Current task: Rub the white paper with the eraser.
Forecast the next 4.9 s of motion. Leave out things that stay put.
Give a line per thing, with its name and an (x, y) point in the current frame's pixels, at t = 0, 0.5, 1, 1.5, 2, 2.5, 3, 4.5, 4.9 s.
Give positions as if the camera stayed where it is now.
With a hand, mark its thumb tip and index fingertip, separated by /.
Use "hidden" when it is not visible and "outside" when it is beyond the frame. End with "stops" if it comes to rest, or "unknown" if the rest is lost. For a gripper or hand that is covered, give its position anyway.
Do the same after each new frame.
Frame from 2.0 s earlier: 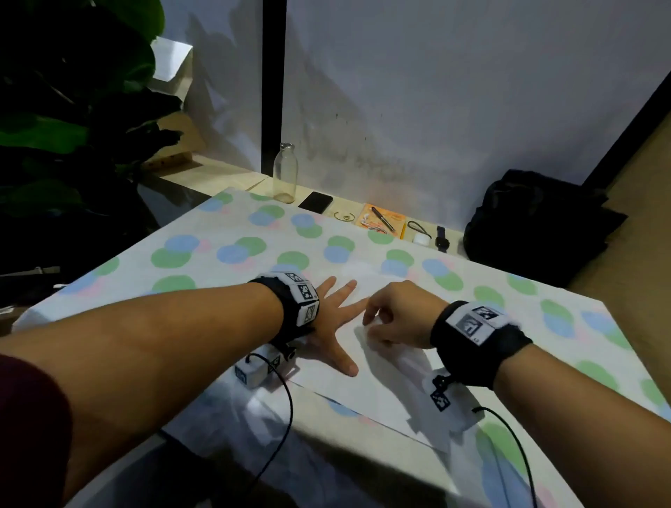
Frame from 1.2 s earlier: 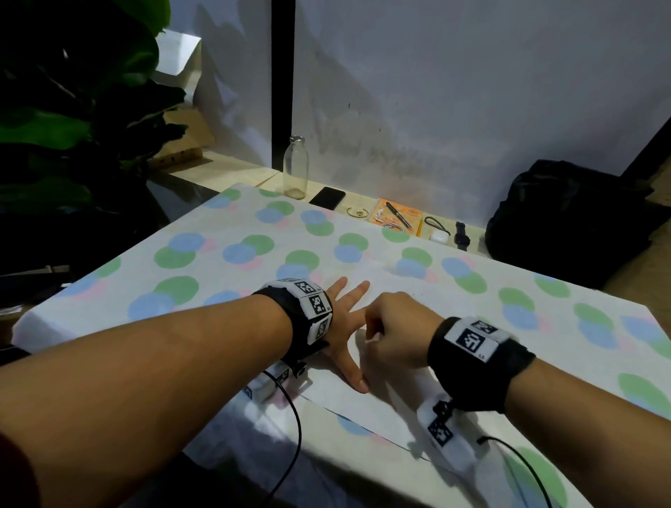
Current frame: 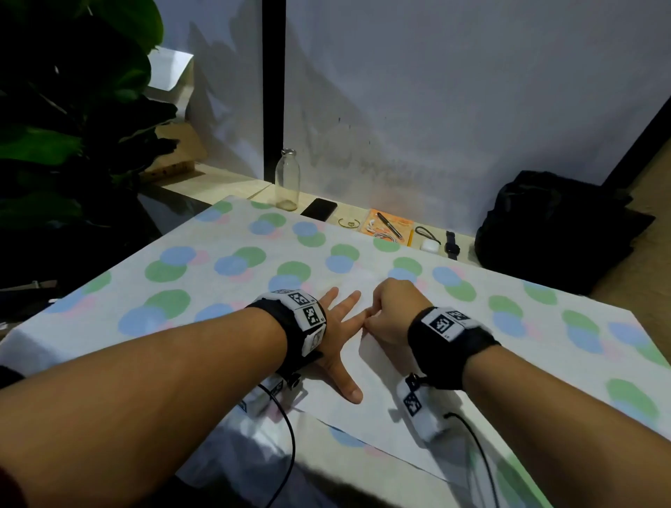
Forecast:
white paper sheet: (377, 383) (379, 376) (378, 386) (379, 391) (379, 392) (380, 394) (380, 390) (371, 398) (373, 401)
small white eraser: hidden (423, 327) (378, 344) hidden hidden hidden (378, 351) hidden hidden
left hand: (354, 400)/(372, 306) (350, 406)/(372, 310) (358, 407)/(392, 317) (357, 406)/(387, 322) (355, 405)/(386, 319) (356, 406)/(387, 318) (358, 405)/(390, 316) (342, 410)/(369, 334) (343, 413)/(371, 329)
right hand: (369, 316)/(376, 317) (424, 330)/(434, 333) (384, 348)/(391, 343) (376, 337)/(380, 344) (371, 353)/(376, 358) (370, 357)/(379, 363) (378, 351)/(387, 350) (351, 364)/(358, 366) (350, 373)/(358, 369)

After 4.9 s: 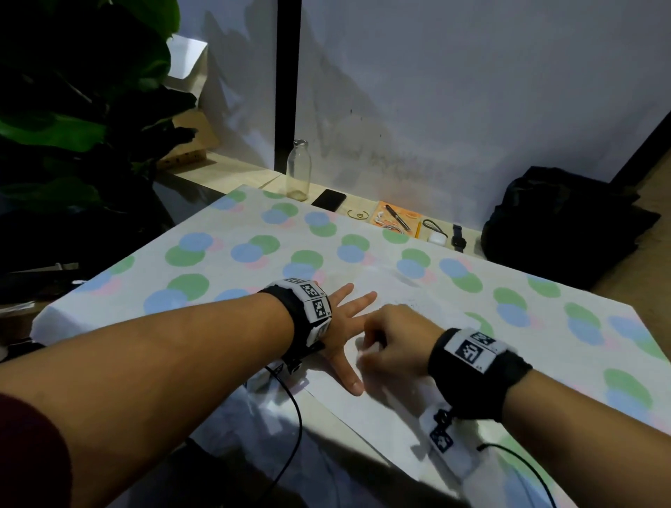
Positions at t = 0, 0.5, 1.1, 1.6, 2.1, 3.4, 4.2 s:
white paper sheet: (382, 382) (380, 384) (386, 362) (398, 361) (390, 360) (390, 374) (390, 379)
small white eraser: hidden hidden (423, 354) (425, 350) (425, 350) (410, 331) (406, 349)
left hand: (354, 392)/(380, 316) (352, 393)/(381, 310) (360, 393)/(381, 311) (406, 384)/(401, 310) (405, 378)/(398, 312) (401, 372)/(409, 302) (399, 377)/(407, 301)
right hand: (361, 355)/(369, 352) (369, 355)/(375, 353) (424, 350)/(435, 366) (427, 352)/(439, 365) (427, 349)/(437, 366) (417, 335)/(413, 330) (409, 349)/(415, 347)

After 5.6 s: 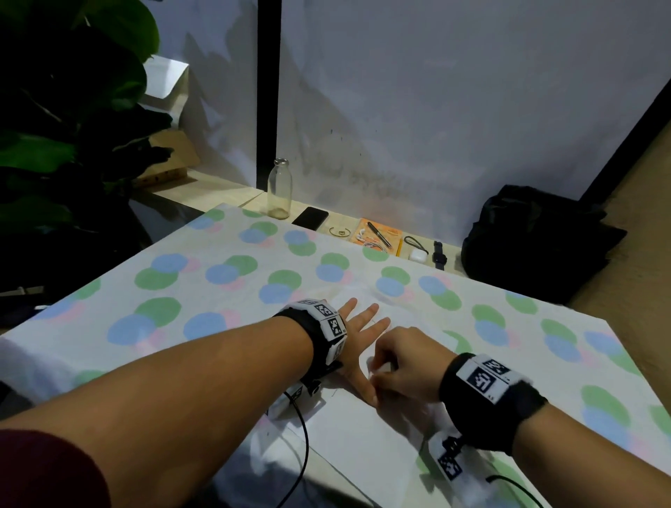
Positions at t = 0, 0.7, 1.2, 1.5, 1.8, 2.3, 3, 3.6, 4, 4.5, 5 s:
white paper sheet: (369, 404) (363, 385) (364, 391) (364, 389) (366, 388) (365, 394) (365, 392) (366, 388) (366, 388) (368, 385) (370, 397)
small white eraser: hidden (375, 330) hidden hidden hidden hidden hidden (371, 354) (374, 370) (422, 354) (417, 365)
left hand: (371, 400)/(386, 316) (358, 394)/(372, 313) (357, 395)/(370, 315) (357, 395)/(371, 313) (357, 394)/(371, 317) (357, 395)/(371, 314) (356, 394)/(371, 316) (358, 395)/(370, 311) (359, 394)/(370, 312) (363, 398)/(370, 312) (369, 411)/(345, 332)
right hand: (369, 378)/(375, 371) (369, 334)/(379, 330) (356, 360)/(363, 353) (361, 347)/(371, 350) (358, 334)/(366, 337) (359, 361)/(366, 357) (353, 343)/(364, 351) (368, 358)/(378, 355) (372, 373)/(385, 371) (426, 357)/(432, 367) (396, 349)/(434, 371)

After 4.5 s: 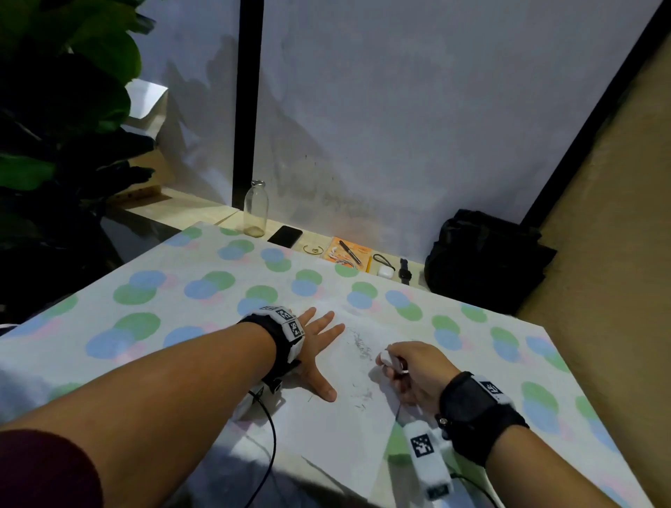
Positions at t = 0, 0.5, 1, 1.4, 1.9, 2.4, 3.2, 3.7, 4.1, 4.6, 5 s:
white paper sheet: (340, 390) (342, 400) (337, 403) (337, 403) (337, 403) (337, 403) (337, 403) (337, 403) (349, 412) (362, 418) (354, 424)
small white eraser: (387, 358) (383, 369) (379, 379) (379, 379) (379, 378) (379, 378) (383, 377) (384, 376) (400, 359) (385, 368) (349, 375)
left hand: (335, 401)/(342, 324) (341, 412)/(319, 342) (323, 410)/(334, 355) (349, 422)/(349, 363) (341, 440)/(352, 385) (357, 423)/(370, 375) (347, 398)/(355, 352) (343, 398)/(354, 348) (302, 365)/(320, 342) (291, 394)/(310, 359) (289, 425)/(332, 351)
right hand: (390, 361)/(396, 369) (364, 355)/(397, 372) (377, 395)/(381, 390) (377, 394)/(382, 390) (380, 393)/(385, 388) (382, 390)/(384, 386) (390, 389)/(388, 383) (395, 386)/(394, 383) (406, 371)/(401, 364) (378, 372)/(377, 370) (343, 379)/(348, 371)

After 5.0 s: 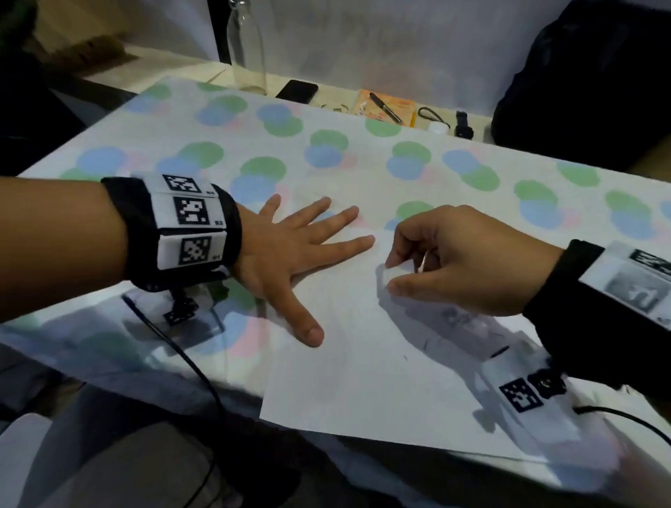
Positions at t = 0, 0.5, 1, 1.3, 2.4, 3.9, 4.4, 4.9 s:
white paper sheet: (407, 337) (397, 327) (399, 333) (404, 326) (409, 321) (418, 319) stops
small white eraser: (397, 273) (347, 258) hidden hidden hidden hidden hidden hidden
left hand: (314, 343)/(368, 239) (319, 348)/(364, 240) (316, 342)/(364, 238) (319, 342)/(362, 233) (322, 340)/(365, 228) (326, 340)/(364, 226) stops
right hand: (388, 279)/(396, 268) (343, 263)/(359, 260) (336, 304)/(349, 306) (357, 260)/(366, 260) (362, 265)/(372, 265) (399, 260)/(412, 258) (393, 262)/(405, 260) (369, 269)/(383, 271)

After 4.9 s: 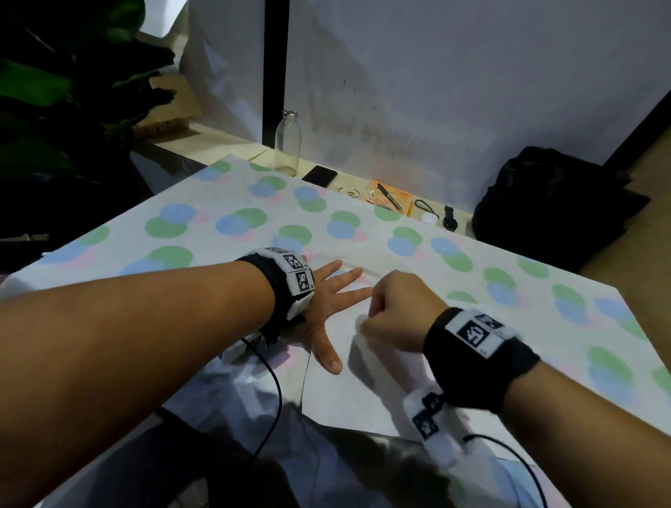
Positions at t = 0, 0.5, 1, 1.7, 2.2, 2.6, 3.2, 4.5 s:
small white eraser: hidden hidden hidden hidden hidden (468, 341) (469, 339) (485, 331)
left hand: (334, 371)/(369, 286) (335, 370)/(367, 289) (337, 373)/(369, 290) (339, 372)/(370, 287) (345, 370)/(371, 285) (343, 370)/(371, 286) (433, 409)/(436, 331) (387, 433)/(370, 331)
right hand: (371, 318)/(381, 322) (359, 313)/(367, 311) (349, 308)/(359, 307) (410, 302)/(421, 300) (403, 299)/(419, 300) (466, 334)/(480, 349) (465, 321)/(482, 344) (454, 331)/(488, 359)

